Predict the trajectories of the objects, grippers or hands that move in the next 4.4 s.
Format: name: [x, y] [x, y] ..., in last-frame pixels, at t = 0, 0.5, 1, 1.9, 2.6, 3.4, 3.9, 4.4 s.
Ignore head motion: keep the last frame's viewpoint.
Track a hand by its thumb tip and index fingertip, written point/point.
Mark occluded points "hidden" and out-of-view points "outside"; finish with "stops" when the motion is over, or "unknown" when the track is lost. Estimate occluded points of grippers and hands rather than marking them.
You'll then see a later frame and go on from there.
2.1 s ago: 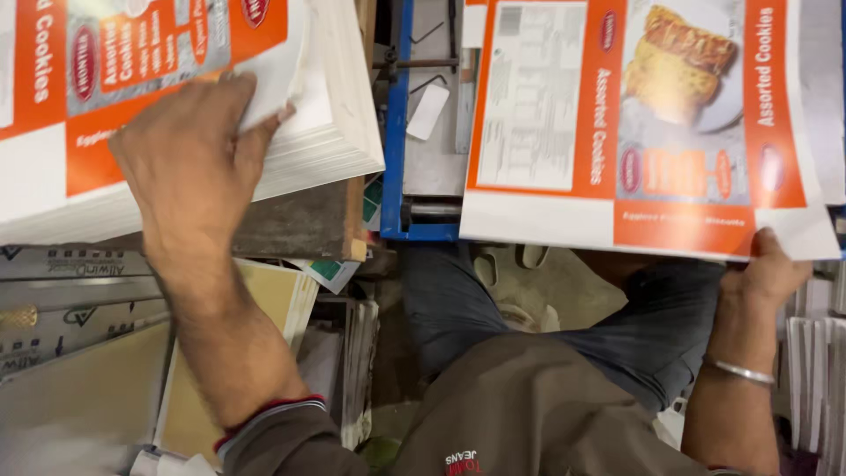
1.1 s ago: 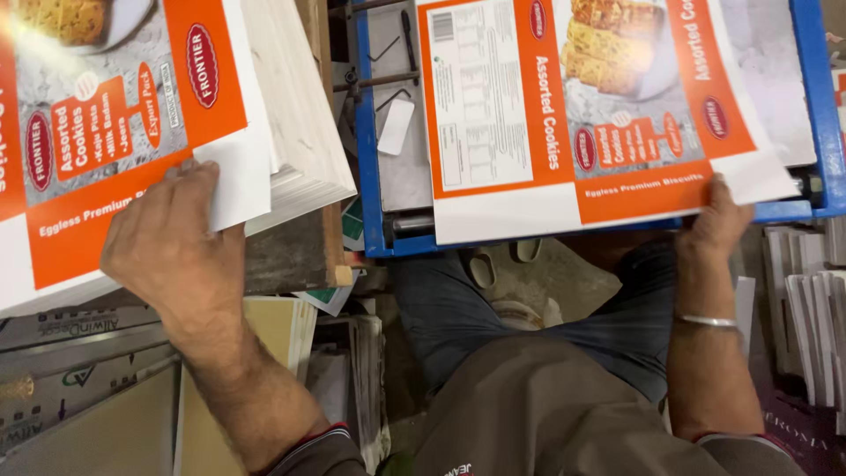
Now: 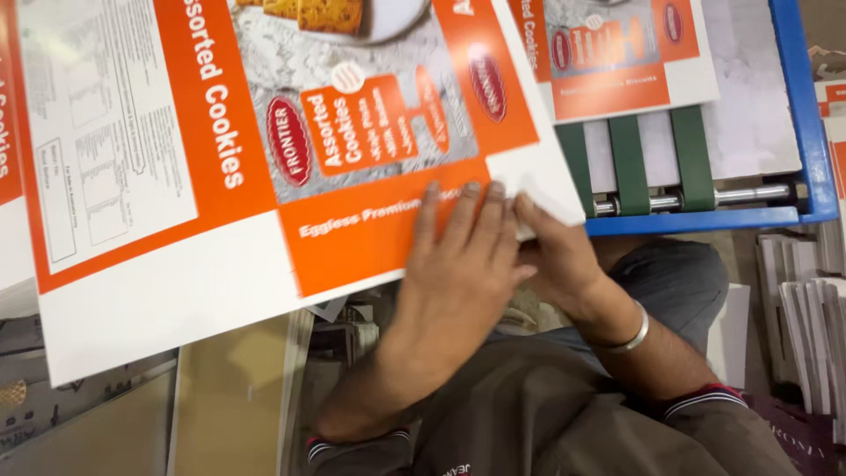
orange and white cookie carton sheet: [258, 106] [531, 59] [585, 144] [575, 85] [563, 42] [563, 42] hidden hidden
orange and white cookie carton sheet: [11, 145] [11, 145] [76, 103] [74, 91] [70, 77] [505, 78] [599, 125] [581, 127]
orange and white cookie carton sheet: hidden hidden hidden hidden [188, 122] [188, 122] [78, 99] [75, 89]
left hand: [529, 269]/[509, 204] [249, 186]/[201, 144] [233, 181]/[216, 163] [247, 201]/[217, 167] [132, 161]/[120, 127] [322, 202]/[261, 146] [241, 185]/[217, 155] [230, 189]/[212, 167]
right hand: [523, 199]/[501, 176] [696, 147]/[721, 121] [736, 249]/[755, 224] [696, 179]/[697, 178] [619, 184]/[607, 171] [685, 136]/[711, 114] [735, 232]/[758, 206] [719, 219]/[740, 192]

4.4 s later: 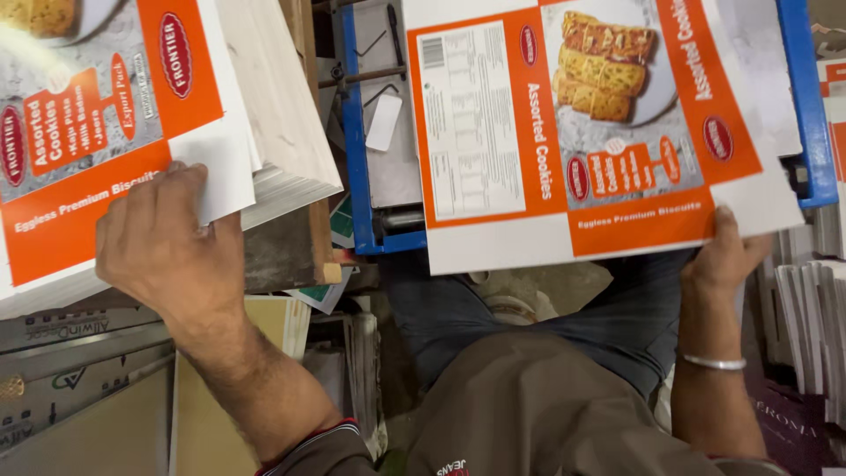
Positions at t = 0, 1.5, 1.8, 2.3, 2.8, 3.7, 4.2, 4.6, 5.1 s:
orange and white cookie carton sheet: [579, 119] outside outside hidden hidden hidden hidden hidden hidden
orange and white cookie carton sheet: [46, 106] [378, 19] [386, 29] [607, 75] [573, 136] [551, 15] stops
orange and white cookie carton sheet: hidden hidden hidden [156, 90] [67, 95] outside [44, 104] [262, 103] [568, 58]
left hand: [217, 202]/[197, 181] [535, 222]/[557, 185] [529, 203]/[550, 167] [215, 207]/[198, 179] [205, 206]/[193, 191] [215, 227]/[186, 195] [284, 212]/[250, 173] [421, 286]/[380, 221] [202, 202]/[173, 162]
right hand: [721, 211]/[742, 183] [479, 234]/[456, 192] [530, 174]/[524, 156] [714, 165]/[740, 152] [729, 250]/[755, 225] [677, 172]/[668, 165] [581, 185]/[556, 154] [596, 138]/[588, 111] [738, 152]/[770, 121]

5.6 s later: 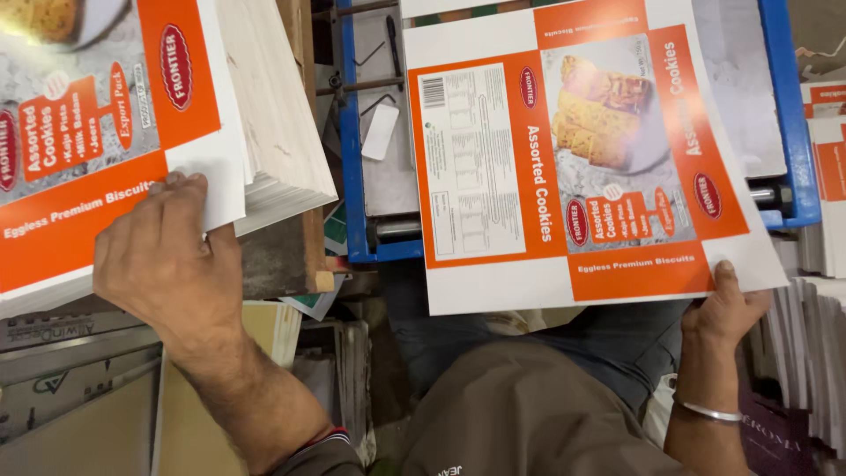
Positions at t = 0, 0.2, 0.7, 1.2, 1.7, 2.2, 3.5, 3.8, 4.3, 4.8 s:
orange and white cookie carton sheet: [575, 156] [581, 140] [559, 88] [466, 114] [466, 114] hidden hidden hidden hidden hidden
orange and white cookie carton sheet: [46, 106] [37, 109] [5, 130] outside [65, 296] [546, 70] [559, 87] [554, 62] [560, 35] [560, 35]
orange and white cookie carton sheet: hidden hidden hidden [140, 168] [140, 168] [140, 168] [3, 114] outside outside [191, 146]
left hand: [205, 215]/[197, 191] [212, 209]/[196, 196] [201, 219]/[194, 202] [50, 206]/[47, 171] [503, 267]/[469, 197] [242, 189]/[194, 154] [208, 216]/[199, 185] [202, 222]/[194, 193] [131, 245]/[116, 206] [501, 252]/[479, 182]
right hand: [721, 264]/[743, 238] [719, 227]/[742, 202] [688, 178]/[688, 175] [656, 189]/[647, 180] [559, 157]/[547, 125] [739, 154]/[760, 129] [706, 159]/[726, 146] [697, 139]/[707, 142] [657, 162]/[645, 159] [521, 173]/[506, 138]

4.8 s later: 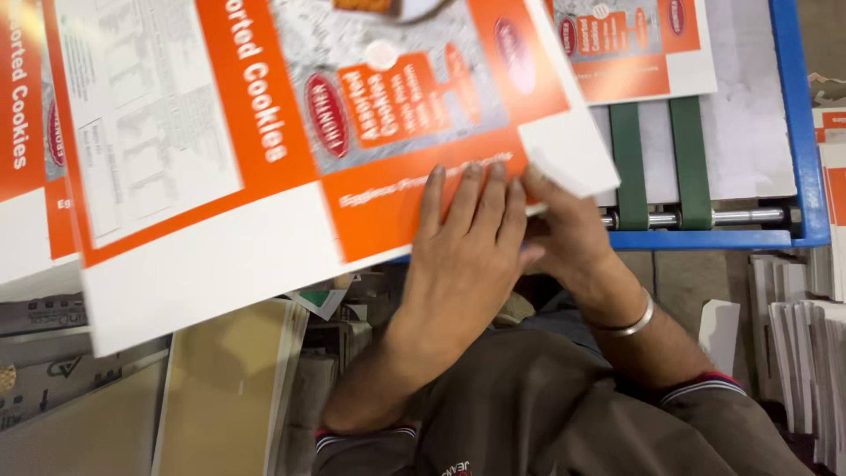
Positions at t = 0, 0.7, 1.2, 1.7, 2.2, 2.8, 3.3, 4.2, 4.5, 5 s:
orange and white cookie carton sheet: [297, 93] [587, 73] [587, 116] [590, 58] [582, 33] [582, 33] [582, 33] hidden hidden hidden
orange and white cookie carton sheet: [29, 112] [77, 74] [96, 57] [66, 54] [33, 75] [296, 97] [581, 56] [577, 119] [574, 83] [569, 40]
orange and white cookie carton sheet: hidden hidden hidden hidden outside outside outside [65, 7] [35, 14] outside
left hand: [520, 245]/[504, 177] [244, 170]/[235, 139] [238, 168]/[237, 143] [238, 167]/[236, 143] [146, 154]/[144, 125] [508, 257]/[481, 185] [245, 155]/[225, 121] [244, 152]/[235, 126] [250, 153]/[235, 124] [248, 154]/[227, 121]
right hand: [540, 175]/[525, 143] [720, 183]/[745, 157] [700, 242]/[722, 223] [683, 167]/[688, 158] [651, 193]/[642, 188] [546, 170]/[538, 139] [718, 156]/[746, 126] [712, 207]/[729, 188] [699, 158]/[717, 145] [662, 188]/[662, 182]

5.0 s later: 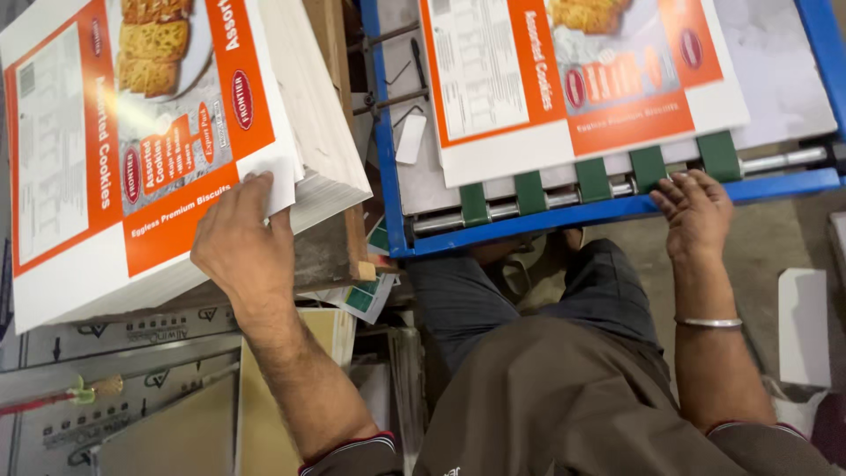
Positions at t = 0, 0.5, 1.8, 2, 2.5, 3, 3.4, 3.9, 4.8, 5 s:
orange and white cookie carton sheet: [130, 126] [126, 136] [516, 96] [565, 87] [548, 62] [510, 67] [510, 67] [510, 67] hidden hidden
orange and white cookie carton sheet: hidden hidden [123, 144] [123, 144] [128, 133] [115, 155] [114, 166] [416, 103] [591, 130] [589, 109]
orange and white cookie carton sheet: hidden hidden hidden hidden hidden hidden hidden [80, 201] [152, 135] [148, 133]
left hand: [283, 201]/[264, 178] [284, 203]/[267, 177] [346, 233]/[304, 197] [271, 216]/[256, 186] [271, 219]/[264, 201] [282, 230]/[266, 211] [206, 209]/[198, 173] [435, 257]/[399, 204] [262, 190]/[248, 175] [262, 189]/[248, 176]
right hand: [687, 173]/[687, 166] [654, 204]/[648, 196] [713, 138]/[745, 117] [759, 159]/[790, 131] [748, 131]/[783, 116] [688, 141]/[678, 139] [618, 147]/[600, 138] [636, 105]/[640, 67] [762, 219]/[792, 189] [753, 172]/[786, 145]

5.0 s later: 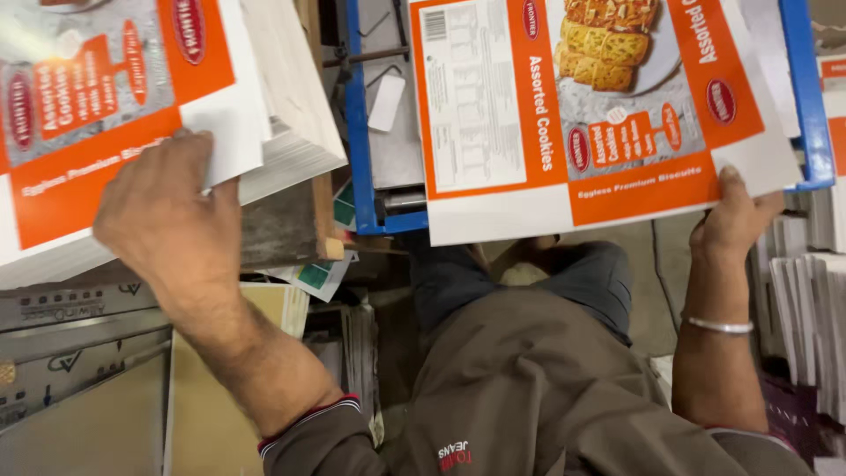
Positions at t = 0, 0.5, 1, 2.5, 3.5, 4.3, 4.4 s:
orange and white cookie carton sheet: [584, 90] [580, 41] [569, 9] hidden hidden hidden hidden
orange and white cookie carton sheet: [59, 79] [24, 72] [5, 54] [595, 90] [573, 34] [624, 6] [624, 6]
orange and white cookie carton sheet: hidden hidden [160, 92] [27, 82] [11, 80] [143, 86] [221, 84]
left hand: [222, 160]/[204, 143] [229, 169]/[206, 139] [119, 152]/[106, 116] [231, 174]/[216, 144] [212, 212]/[180, 169] [403, 200]/[382, 146] [486, 216]/[488, 166]
right hand: [730, 169]/[763, 144] [672, 149]/[668, 144] [642, 192]/[632, 183] [743, 191]/[768, 160] [693, 144]/[688, 139] [532, 186]/[502, 152] [516, 174]/[489, 136]

